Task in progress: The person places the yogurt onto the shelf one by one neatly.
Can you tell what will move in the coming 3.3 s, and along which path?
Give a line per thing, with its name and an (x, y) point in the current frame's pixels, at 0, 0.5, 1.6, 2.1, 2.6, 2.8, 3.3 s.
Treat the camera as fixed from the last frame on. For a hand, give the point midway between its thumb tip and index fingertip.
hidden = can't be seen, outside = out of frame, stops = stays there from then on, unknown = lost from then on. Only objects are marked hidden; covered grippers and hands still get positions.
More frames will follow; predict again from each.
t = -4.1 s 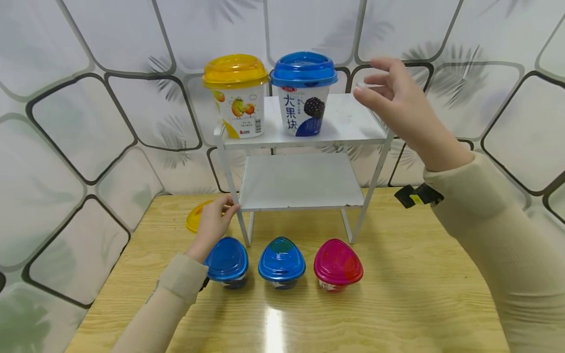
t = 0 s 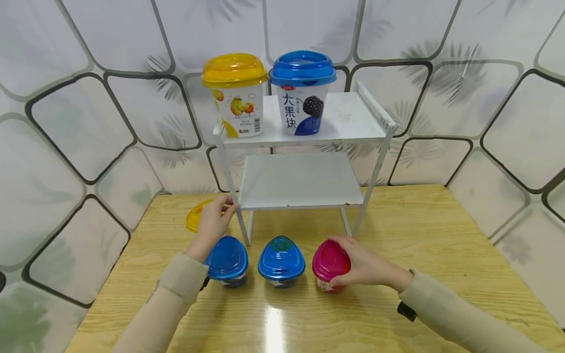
strawberry yogurt cup with pink lid: (334, 266) (336, 258) (352, 201) (363, 168) (373, 111) (376, 95) (375, 88)
right hand: (328, 257) (331, 249) (350, 184) (360, 148) (377, 86) (382, 69) (382, 59)

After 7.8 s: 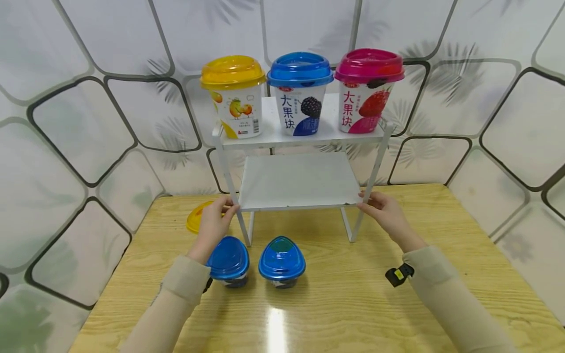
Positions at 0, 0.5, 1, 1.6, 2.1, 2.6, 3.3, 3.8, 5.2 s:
left hand: (238, 206) (238, 206) (238, 206) (238, 206) (238, 208) (236, 222) (255, 231) (276, 245) (286, 254)
right hand: (357, 199) (359, 201) (360, 192) (361, 186) stops

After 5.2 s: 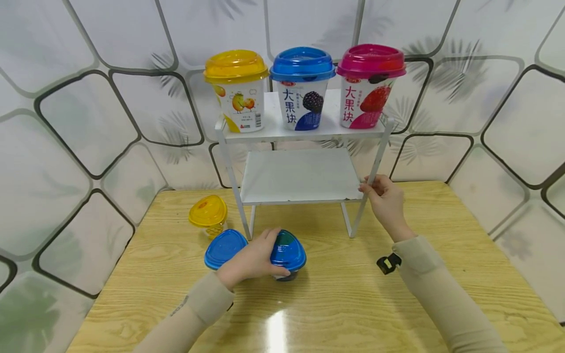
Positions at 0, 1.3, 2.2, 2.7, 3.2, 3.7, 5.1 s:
blackberry yogurt cup with blue lid: (283, 255) (286, 255) (277, 214) (276, 184) (278, 177) (279, 176) (293, 171)
left hand: (286, 248) (289, 246) (276, 208) (273, 176) (275, 164) (275, 160) (290, 177)

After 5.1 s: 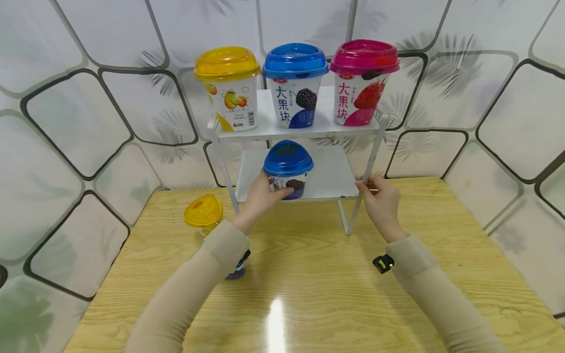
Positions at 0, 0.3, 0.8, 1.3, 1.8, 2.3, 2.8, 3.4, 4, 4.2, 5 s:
blackberry yogurt cup with blue lid: (288, 170) (303, 167) (327, 167) (336, 165) stops
blackberry yogurt cup with blue lid: (230, 265) (230, 265) (230, 265) (230, 265) (230, 265) (230, 265) (230, 265) (230, 265) (230, 265) (230, 265) (229, 252)
left hand: (285, 175) (299, 173) (321, 172) (329, 171) (330, 171) (319, 174) (294, 176) (274, 191) (263, 215) (256, 220) (235, 240)

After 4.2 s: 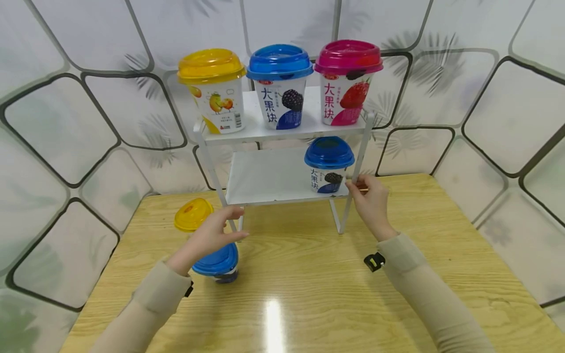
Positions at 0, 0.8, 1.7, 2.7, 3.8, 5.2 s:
blackberry yogurt cup with blue lid: (217, 259) (216, 256) (213, 258) (216, 257) (265, 222) (278, 170)
left hand: (247, 222) (227, 243) (223, 252) (221, 251) (270, 214) (279, 156)

